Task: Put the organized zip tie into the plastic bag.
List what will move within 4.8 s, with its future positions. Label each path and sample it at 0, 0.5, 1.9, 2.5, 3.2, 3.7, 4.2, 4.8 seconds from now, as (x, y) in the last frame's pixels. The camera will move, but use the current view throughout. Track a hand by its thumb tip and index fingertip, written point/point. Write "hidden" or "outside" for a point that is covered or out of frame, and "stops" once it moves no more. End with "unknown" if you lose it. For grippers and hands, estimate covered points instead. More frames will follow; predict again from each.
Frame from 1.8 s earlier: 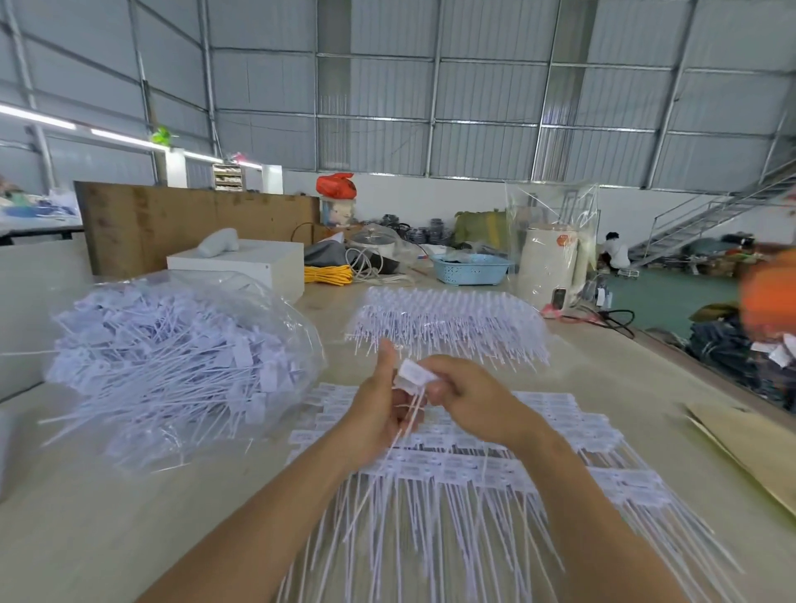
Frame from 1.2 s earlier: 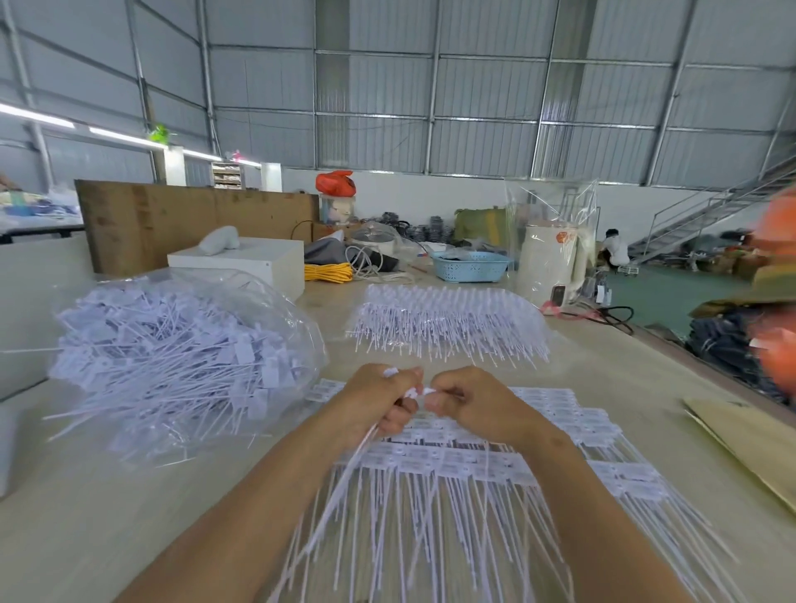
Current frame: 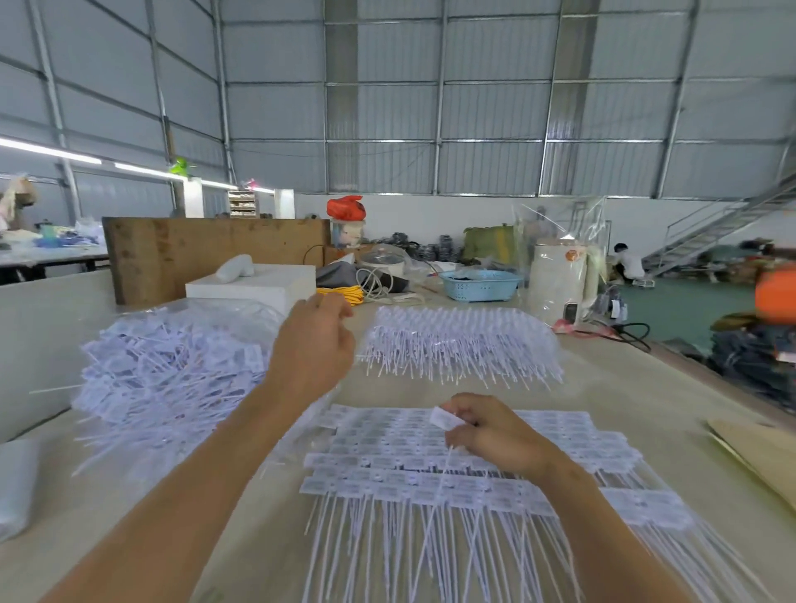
white zip tie strip: (448, 421) (435, 417) (430, 420) (482, 389) (446, 407) (444, 415) (437, 412) (517, 393)
pair of white zip ties: hidden hidden (403, 401) (351, 353) hidden hidden hidden hidden
left hand: (339, 326)/(341, 310) (417, 374)/(417, 412) (426, 394)/(418, 421) (378, 328)/(377, 347) (238, 349)/(189, 322) (471, 386)/(466, 419) (438, 389)/(434, 414) (393, 366)/(400, 391)
right hand: (439, 431)/(437, 427) (439, 425)/(449, 434) (437, 426)/(435, 421) (472, 387)/(471, 389) (441, 412)/(433, 407) (444, 433)/(430, 395) (437, 415)/(438, 428) (505, 372)/(508, 367)

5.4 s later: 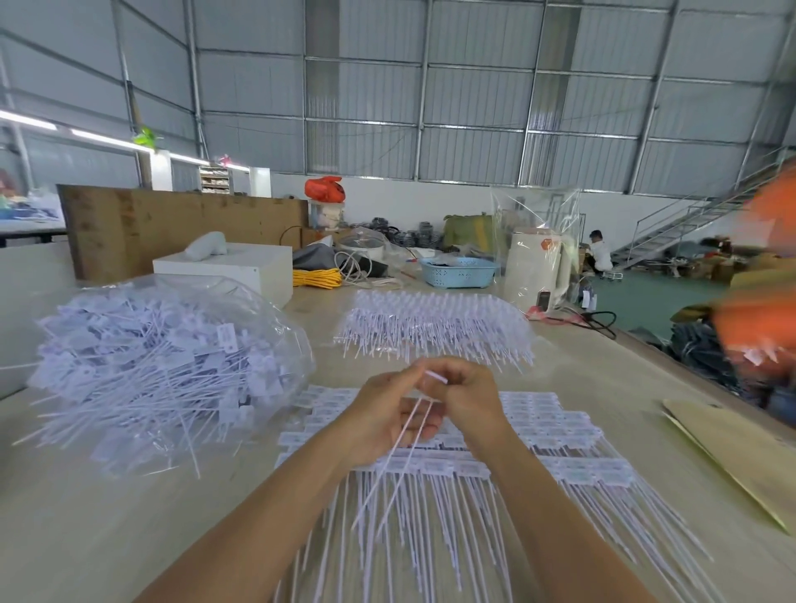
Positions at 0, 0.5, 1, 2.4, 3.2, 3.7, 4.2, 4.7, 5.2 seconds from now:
white zip tie strip: (427, 385) (279, 256) (121, 311) hidden hidden hidden hidden hidden hidden
white zip tie strip: hidden hidden hidden (415, 419) (374, 398) (386, 407) (386, 420) (436, 371) (395, 397)
pair of white zip ties: hidden hidden hidden hidden hidden hidden hidden (337, 386) (364, 407)
left hand: (432, 361)/(444, 389) (264, 294)/(282, 300) (133, 334)/(138, 326) (353, 409)/(343, 414) (385, 410)/(371, 380) (385, 385)/(378, 415) (393, 399)/(370, 415) (347, 360)/(348, 377) (378, 363)/(399, 390)
right hand: (415, 379)/(413, 371) (450, 358)/(441, 367) (434, 363)/(426, 369) (461, 439)/(474, 416) (374, 408)/(376, 415) (377, 408)/(388, 428) (384, 419)/(395, 433) (418, 364)/(430, 387) (374, 405)/(378, 387)

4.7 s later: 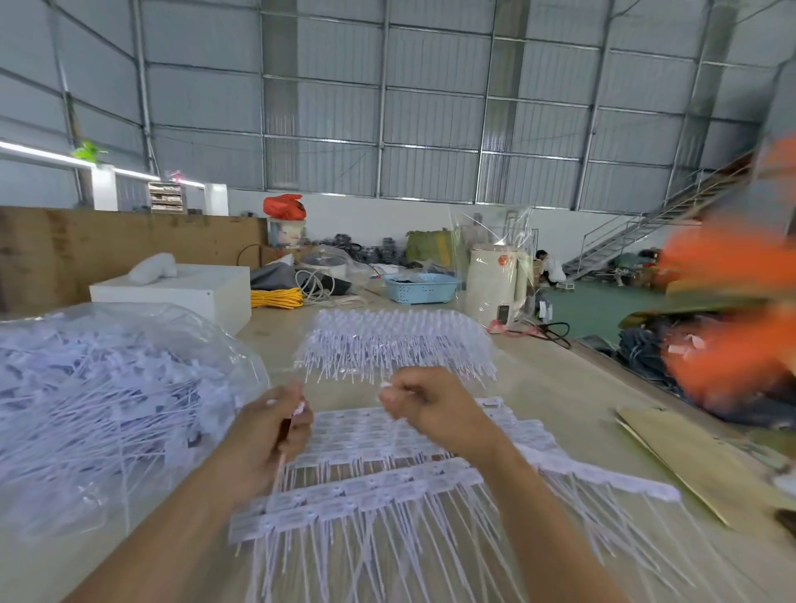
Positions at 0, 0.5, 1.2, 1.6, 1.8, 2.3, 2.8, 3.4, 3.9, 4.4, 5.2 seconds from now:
white zip tie strip: (396, 395) (355, 425) (362, 437) (427, 405) (396, 405) (382, 447) (379, 436) (387, 419) (392, 444) (442, 446) (353, 422)
pair of white zip ties: (294, 416) (322, 438) (320, 446) (240, 394) (259, 377) (102, 356) hidden hidden hidden hidden hidden
left hand: (305, 388)/(305, 407) (337, 390)/(359, 416) (356, 427)/(346, 439) (295, 356)/(299, 373) (265, 333)/(267, 350) (138, 355)/(104, 374) (212, 356)/(145, 311) (377, 408)/(378, 436) (386, 419)/(376, 454) (372, 432)/(354, 444) (352, 384)/(354, 414)
right hand: (377, 389)/(390, 413) (333, 435)/(337, 415) (350, 439)/(365, 450) (405, 406)/(435, 419) (376, 408)/(399, 428) (362, 449)/(391, 465) (359, 442)/(382, 454) (363, 437)/(385, 415) (392, 443)/(410, 459) (440, 448)/(461, 457) (353, 429)/(350, 384)

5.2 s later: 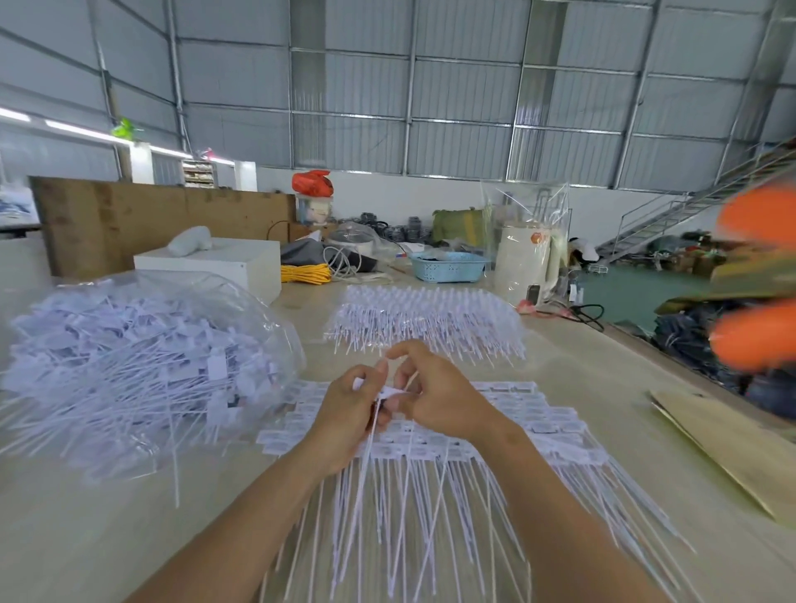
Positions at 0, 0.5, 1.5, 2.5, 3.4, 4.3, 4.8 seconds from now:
white zip tie strip: (386, 392) (408, 390) (438, 381) (422, 386) (478, 378) (410, 385) (420, 383)
pair of white zip ties: (368, 404) (368, 400) (158, 307) hidden hidden hidden hidden
pair of white zip ties: hidden hidden hidden hidden (327, 371) (378, 373) (373, 375)
left hand: (385, 355)/(386, 384) (390, 379)/(372, 399) (195, 327)/(169, 319) (412, 368)/(419, 389) (350, 342)/(335, 370) (408, 351)/(403, 385) (406, 364)/(391, 386)
right hand: (386, 398)/(383, 355) (404, 391)/(415, 402) (423, 377)/(438, 400) (408, 400)/(416, 351) (458, 368)/(471, 389) (393, 393)/(424, 405) (398, 390)/(412, 377)

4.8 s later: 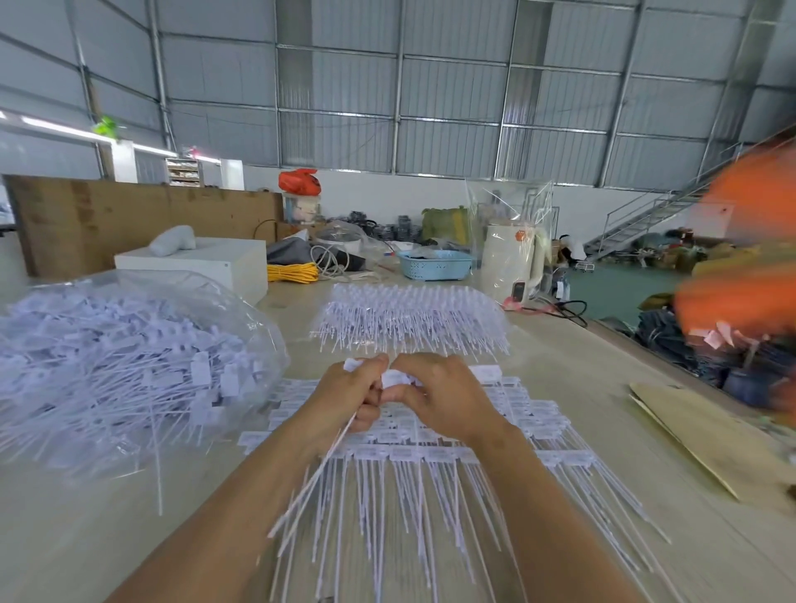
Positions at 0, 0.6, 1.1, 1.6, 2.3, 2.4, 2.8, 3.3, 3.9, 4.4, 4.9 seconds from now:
white zip tie strip: (400, 378) (437, 360) (426, 361) (413, 367) (390, 375) (389, 370) (479, 308) (405, 371) (409, 370) (474, 337) (446, 354)
pair of white zip ties: hidden hidden hidden hidden hidden hidden (306, 358) (367, 362) (361, 354) (273, 301) hidden
left hand: (387, 359)/(371, 381) (203, 320)/(178, 318) (199, 336)/(142, 298) (421, 331)/(409, 362) (378, 350)/(380, 381) (379, 349)/(381, 376) (304, 315)/(313, 338) (397, 346)/(396, 372) (390, 348)/(386, 379) (302, 258)/(304, 312) (200, 331)/(160, 304)
right hand: (379, 385)/(392, 373) (412, 362)/(432, 366) (403, 370)/(428, 372) (388, 368)/(406, 351) (383, 377)/(383, 366) (388, 368)/(390, 359) (469, 308)/(473, 300) (375, 389)/(390, 347) (388, 369)/(395, 385) (458, 325)/(478, 357) (427, 343)/(439, 371)

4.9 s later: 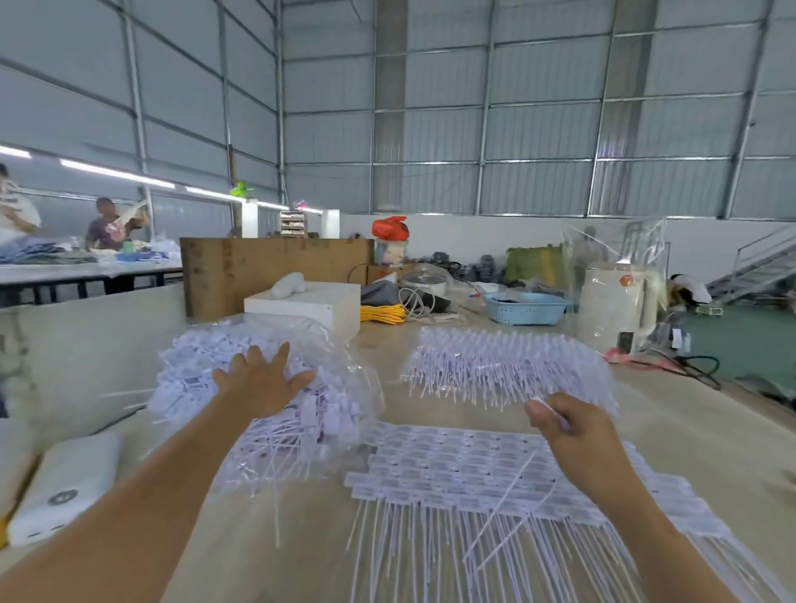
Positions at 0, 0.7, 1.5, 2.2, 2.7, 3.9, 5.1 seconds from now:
white zip tie strip: (551, 414) (521, 425) (640, 378) (554, 393) (250, 367) hidden hidden
white zip tie strip: hidden hidden hidden hidden hidden (486, 487) (457, 439)
left hand: (312, 369)/(281, 343) (529, 415)/(530, 437) (469, 369)/(480, 416) (533, 422)/(554, 439) (259, 383)/(264, 376) (461, 491)/(440, 464) (456, 417)/(460, 452)
right hand: (529, 400)/(544, 432) (506, 446)/(495, 390) (626, 379)/(627, 395) (544, 388)/(542, 367) (519, 424)/(516, 414) (509, 461)/(520, 449) (460, 440)/(467, 454)

